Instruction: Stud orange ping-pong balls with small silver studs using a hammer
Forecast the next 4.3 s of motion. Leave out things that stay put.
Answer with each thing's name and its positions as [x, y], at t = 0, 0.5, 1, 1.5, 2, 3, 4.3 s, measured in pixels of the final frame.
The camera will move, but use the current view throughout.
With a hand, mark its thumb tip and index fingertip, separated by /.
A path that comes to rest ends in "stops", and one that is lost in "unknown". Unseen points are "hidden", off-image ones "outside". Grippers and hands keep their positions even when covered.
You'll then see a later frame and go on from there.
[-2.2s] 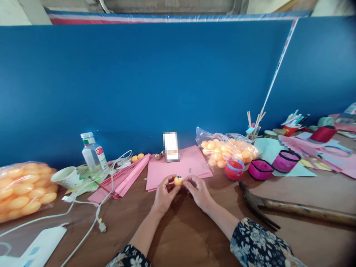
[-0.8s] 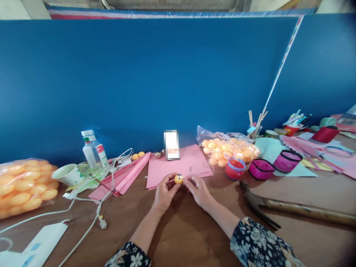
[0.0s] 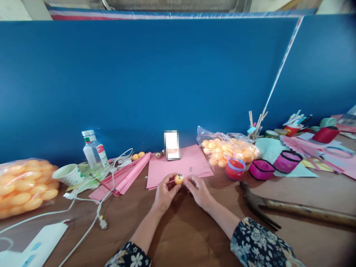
left hand: [181, 184]/[178, 174] [177, 181]/[175, 172] [170, 178]/[171, 171] [176, 180]/[176, 175] [176, 181]/[177, 174] [172, 177]/[175, 174] [177, 181]/[179, 177]
right hand: [186, 181]/[185, 185] [186, 180]/[186, 184] [186, 181]/[186, 184] [186, 181]/[186, 184] [185, 181]/[185, 184] [196, 173]/[195, 175] [196, 168]/[196, 171]

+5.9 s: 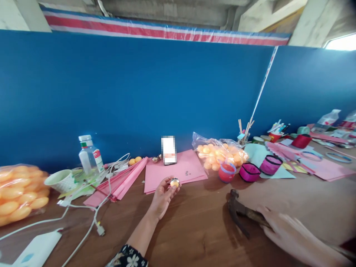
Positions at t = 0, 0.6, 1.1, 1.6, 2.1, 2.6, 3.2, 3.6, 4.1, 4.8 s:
orange ping-pong ball with silver studs: [175, 183] [182, 189] [183, 190] [184, 192] [182, 189] [182, 190] [181, 188] [181, 186] stops
wooden-handled claw hammer: [270, 223] [221, 221] [218, 217] [215, 218] [219, 216] [215, 218] [214, 218] [218, 215] [219, 215] [210, 217]
left hand: [175, 186]/[173, 177] [184, 195]/[181, 182] [186, 196]/[184, 184] [187, 197]/[184, 185] [183, 192]/[182, 184] [181, 191]/[180, 179] [179, 188]/[179, 178] [179, 187]/[180, 180] [175, 186]/[177, 179] [176, 187]/[178, 178]
right hand: [268, 222]/[257, 211] [214, 215]/[210, 219] [210, 211]/[207, 215] [207, 210]/[206, 216] [211, 208]/[207, 210] [208, 208]/[204, 212] [208, 211]/[203, 213] [211, 208]/[206, 209] [214, 207]/[208, 208] [205, 210]/[201, 210]

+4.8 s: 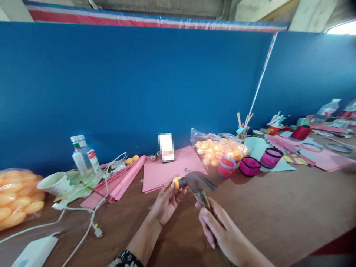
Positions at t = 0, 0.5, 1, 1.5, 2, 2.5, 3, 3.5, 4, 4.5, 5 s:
left hand: [175, 184]/[176, 176] [175, 185]/[176, 176] [174, 185]/[177, 180] [173, 184]/[175, 182] [176, 186]/[175, 175] [178, 189]/[175, 174] [177, 191]/[174, 175] [176, 189]/[173, 175] [177, 188]/[173, 175] [182, 192]/[179, 180] [184, 192]/[180, 180]

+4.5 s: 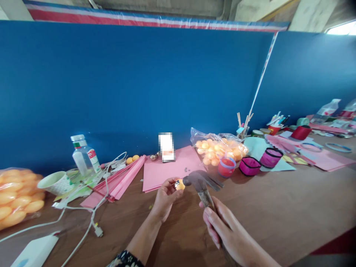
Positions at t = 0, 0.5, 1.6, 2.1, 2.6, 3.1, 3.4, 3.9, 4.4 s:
wooden-handled claw hammer: [213, 214] [212, 214] [207, 217] [205, 218] [209, 216] [205, 217] [207, 216] [252, 213] [282, 211]
right hand: [208, 208]/[203, 209] [205, 207]/[201, 209] [203, 212]/[200, 216] [202, 214]/[199, 216] [205, 212]/[201, 212] [202, 212]/[198, 214] [203, 211]/[200, 217] [243, 214]/[241, 209] [261, 207]/[253, 199]

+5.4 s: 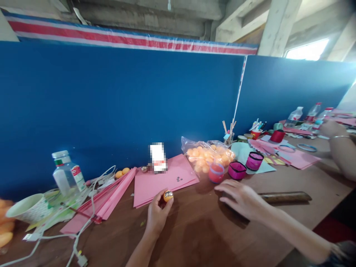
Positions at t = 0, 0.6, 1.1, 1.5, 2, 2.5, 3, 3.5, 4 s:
orange ping-pong ball with silver studs: [168, 196] [167, 196] [167, 196] [167, 197] [168, 197] [167, 197] [168, 197] [172, 203] [171, 204]
left hand: [171, 198]/[167, 188] [171, 199]/[166, 189] [171, 197]/[167, 189] [170, 199]/[166, 189] [171, 200]/[168, 190] [171, 200]/[168, 189] [171, 201]/[169, 190] [170, 209]/[177, 193] [171, 209]/[173, 192]
right hand: [223, 196]/[216, 190] [180, 179]/[179, 180] [217, 197]/[213, 197] [227, 196]/[221, 197] [187, 182]/[185, 181] [183, 179]/[182, 179] [181, 180]/[181, 181] [179, 193]/[178, 195] [181, 195]/[179, 195]

